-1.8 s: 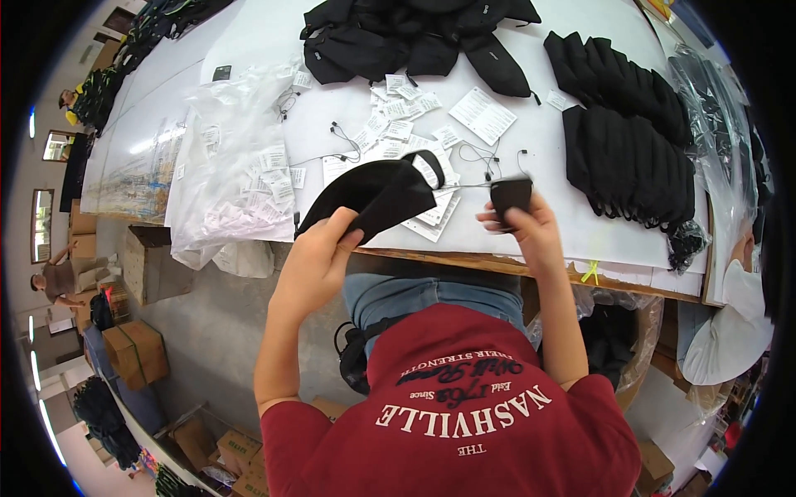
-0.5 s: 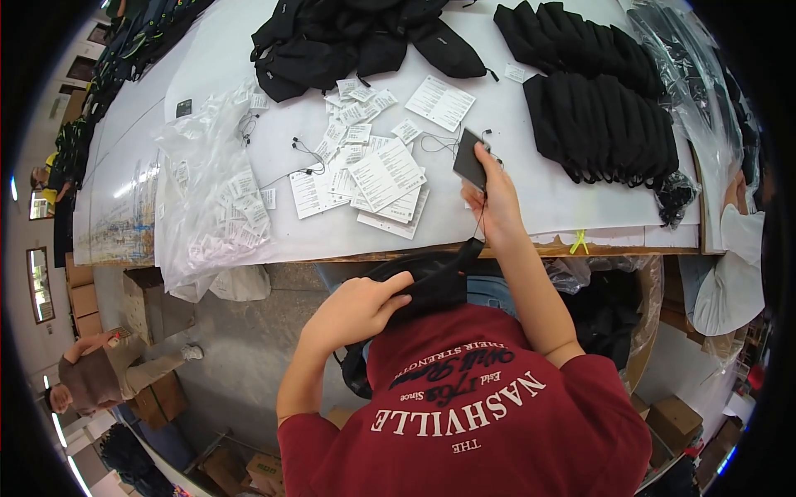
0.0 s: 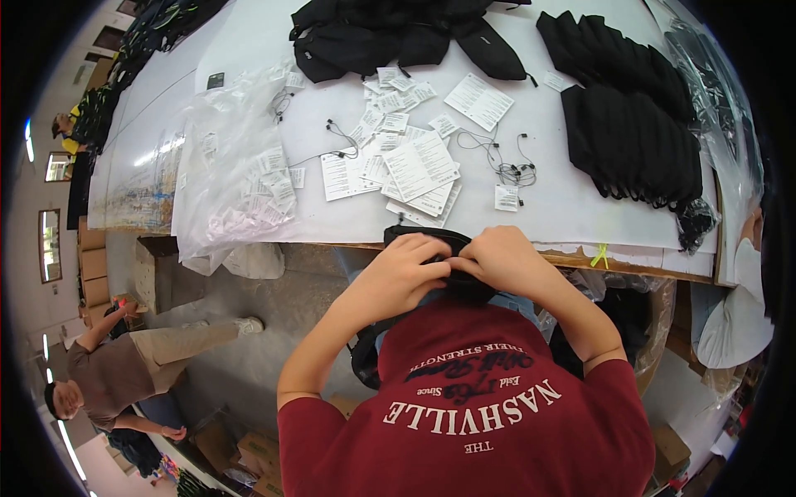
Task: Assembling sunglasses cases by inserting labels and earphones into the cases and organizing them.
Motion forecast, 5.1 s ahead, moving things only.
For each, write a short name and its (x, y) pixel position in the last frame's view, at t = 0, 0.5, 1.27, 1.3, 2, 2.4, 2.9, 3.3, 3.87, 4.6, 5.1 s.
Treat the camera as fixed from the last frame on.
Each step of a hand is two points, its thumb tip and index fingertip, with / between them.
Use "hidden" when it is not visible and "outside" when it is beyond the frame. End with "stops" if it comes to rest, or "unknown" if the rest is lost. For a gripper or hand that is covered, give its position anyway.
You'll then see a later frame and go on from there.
black zip case: (445, 255) (435, 259) (426, 193) (426, 185) (440, 220) (448, 224) (403, 187) (408, 189) (427, 203) (408, 186) (409, 179)
left hand: (441, 283)/(443, 273) (368, 138)/(350, 123) (364, 180)/(341, 148) (340, 174)/(317, 150) (444, 222)/(444, 200) (446, 215)/(447, 196) (378, 165)/(397, 156) (383, 166)/(403, 160) (409, 191)/(419, 173) (388, 166)/(400, 190) (360, 184)/(391, 168)
right hand: (451, 268)/(468, 263) (462, 286)/(474, 272) (475, 231)/(486, 219) (475, 227)/(487, 214) (482, 187)/(461, 190) (482, 183)/(490, 171) (460, 264)/(463, 253) (447, 258)/(452, 245) (461, 220)/(469, 213) (423, 281)/(430, 272) (467, 212)/(431, 174)

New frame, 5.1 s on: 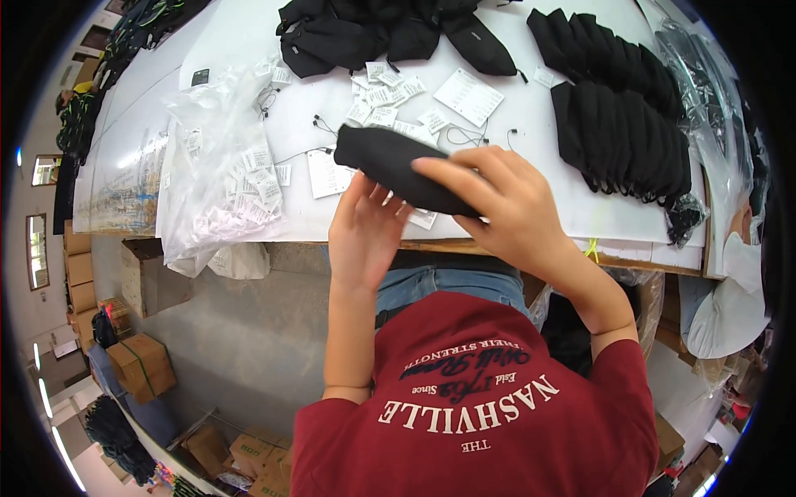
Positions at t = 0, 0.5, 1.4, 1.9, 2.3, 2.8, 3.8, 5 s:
black zip case: (404, 171) (440, 197) (697, 151) (676, 168) (685, 165) stops
black folded hang tag with white inside: (434, 157) (434, 157) (434, 157) (434, 157) (429, 151) (384, 158) (436, 221) (442, 240)
thin black tag cord: hidden hidden hidden hidden hidden (481, 133) (453, 187) (459, 219)
left hand: (351, 178)/(382, 162) (358, 189)/(357, 176) (367, 193)/(345, 161) (379, 189)/(352, 157) (387, 180)/(369, 163) (376, 190)/(367, 173) (430, 217)/(429, 196) (449, 230)/(450, 233)
right hand: (462, 206)/(426, 167) (513, 198)/(503, 168) (701, 171)/(704, 165) (678, 183)/(679, 176) (559, 167)/(555, 161) (480, 155)/(485, 150) (454, 202)/(455, 188) (466, 237)/(455, 207)

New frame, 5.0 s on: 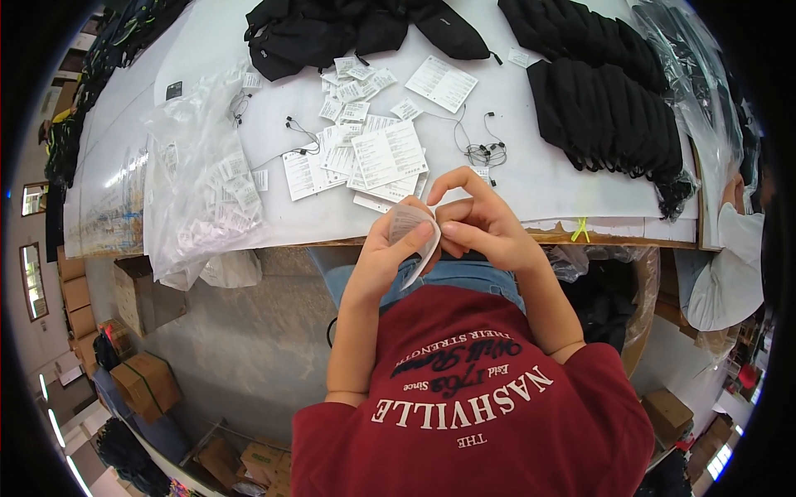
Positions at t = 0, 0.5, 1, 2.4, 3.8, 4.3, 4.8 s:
black folded hang tag with white inside: (414, 236) (418, 236) (418, 227) (446, 228) (438, 243) (448, 230) (428, 183)
thin black tag cord: (437, 211) (449, 216) (449, 202) (453, 193) (435, 204) (464, 204) (411, 208)
left hand: (428, 224)/(430, 227) (435, 236)/(425, 212) (429, 222)/(419, 211) (388, 74)/(378, 68) (277, 97)/(274, 92) (423, 185)/(425, 177) (401, 216)/(392, 205)
right hand: (446, 229)/(432, 199) (457, 218)/(444, 192) (457, 211)/(457, 182) (451, 178)/(448, 190) (445, 210)/(443, 217) (470, 210)/(469, 215) (420, 213)/(420, 206)

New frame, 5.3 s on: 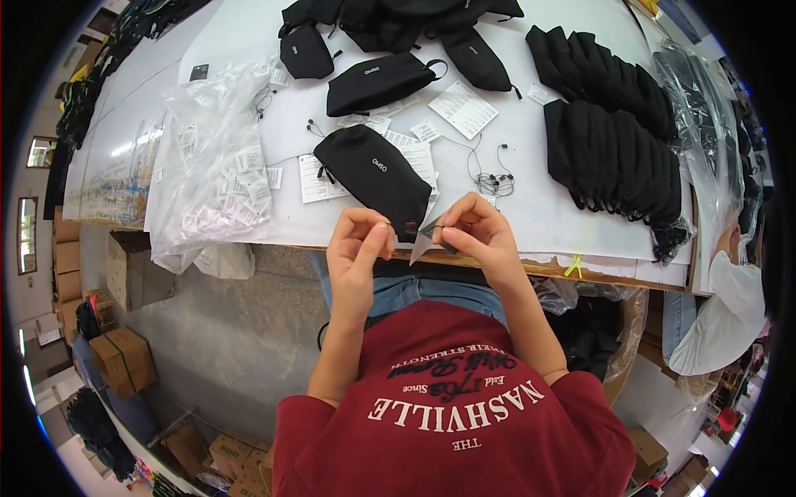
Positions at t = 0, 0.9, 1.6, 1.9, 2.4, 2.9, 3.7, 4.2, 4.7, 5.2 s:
black folded hang tag with white inside: (429, 240) (419, 256) (428, 271) (426, 260) (452, 264) (457, 267) (465, 272) (495, 228) (525, 197) (504, 186)
black zip case: (376, 174) (373, 176) (364, 170) (381, 165) (406, 190) (398, 208) (398, 217) (370, 210) (367, 261) (415, 292)
thin black tag cord: (420, 229) (426, 238) hidden hidden hidden hidden (473, 253) (448, 199) (455, 221) (496, 246)
left hand: (383, 228)/(382, 221) (421, 242)/(417, 240) (425, 286)/(420, 280) (408, 255)/(402, 238) (395, 219)/(400, 197) (385, 228)/(398, 209) (390, 256)/(388, 240) (359, 242)/(353, 217) (349, 284)/(338, 270) (403, 328)/(392, 311)
right hand: (444, 233)/(448, 224) (440, 237)/(440, 215) (379, 217)/(377, 189) (409, 188)/(405, 174) (455, 201)/(444, 185) (443, 214)/(435, 202) (482, 199)/(471, 154) (483, 234)/(468, 220) (525, 198)/(522, 202) (514, 180)/(496, 191)

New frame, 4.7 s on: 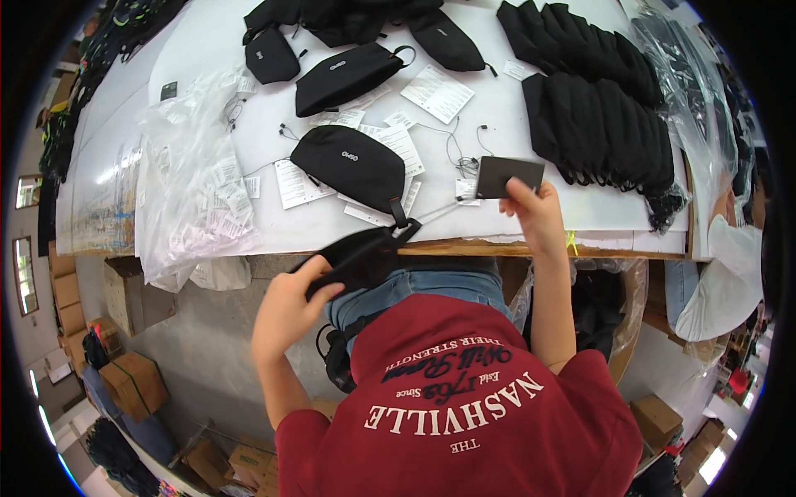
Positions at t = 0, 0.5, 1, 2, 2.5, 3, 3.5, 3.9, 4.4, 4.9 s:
black folded hang tag with white inside: (509, 178) (487, 169) (449, 241) hidden hidden hidden hidden hidden hidden hidden
black zip case: (354, 261) (410, 286) (461, 262) (474, 266) (367, 214) (365, 219) (377, 236) (419, 255) (360, 207) (403, 195)
small white barcode label: (468, 191) (468, 191) (468, 191) (477, 227) hidden hidden hidden hidden hidden hidden
thin black tag cord: (438, 211) (484, 233) hidden hidden hidden hidden hidden hidden hidden hidden
left hand: (338, 288)/(325, 274) (397, 326)/(384, 309) (441, 287)/(439, 269) (468, 227)/(469, 212) (375, 231)/(377, 186) (372, 220)/(361, 191) (383, 238)/(378, 202) (425, 258)/(419, 211) (337, 179)/(357, 183) (342, 203)/(345, 169)
right hand: (509, 180)/(507, 184) (496, 161)/(479, 174) (472, 250)/(492, 250) (506, 292)/(512, 280) (430, 259)/(434, 245) (434, 239)/(431, 217) (455, 265)/(424, 203) (453, 201)/(464, 187) (423, 298)/(422, 285) (459, 236)/(438, 187)

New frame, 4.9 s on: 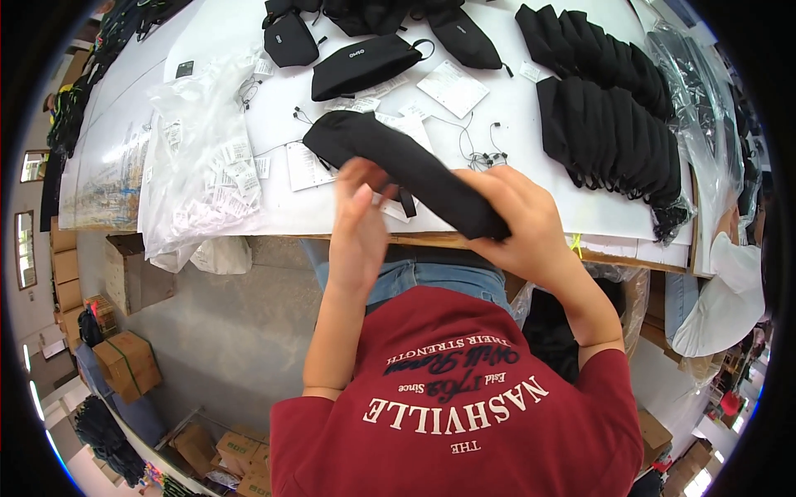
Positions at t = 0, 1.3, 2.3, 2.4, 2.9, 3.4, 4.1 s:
black zip case: (423, 176) (681, 168) (674, 167) (672, 164) (678, 168) stops
black folded hang tag with white inside: hidden hidden hidden hidden (421, 143) (421, 143) (388, 183)
thin black tag cord: hidden hidden hidden hidden (493, 188) (597, 212) (566, 197)
left hand: (358, 183)/(364, 151) (355, 193)/(367, 187) (356, 185)/(370, 181) (359, 185)/(370, 182) (321, 184)/(308, 174) (382, 191)/(348, 179) (384, 183)/(356, 166)
right hand: (472, 226)/(457, 173) (679, 184)/(684, 192) (666, 182)/(671, 168) (673, 176)/(679, 167) (491, 197)/(501, 192) (589, 213)/(593, 211) (556, 196)/(562, 193)

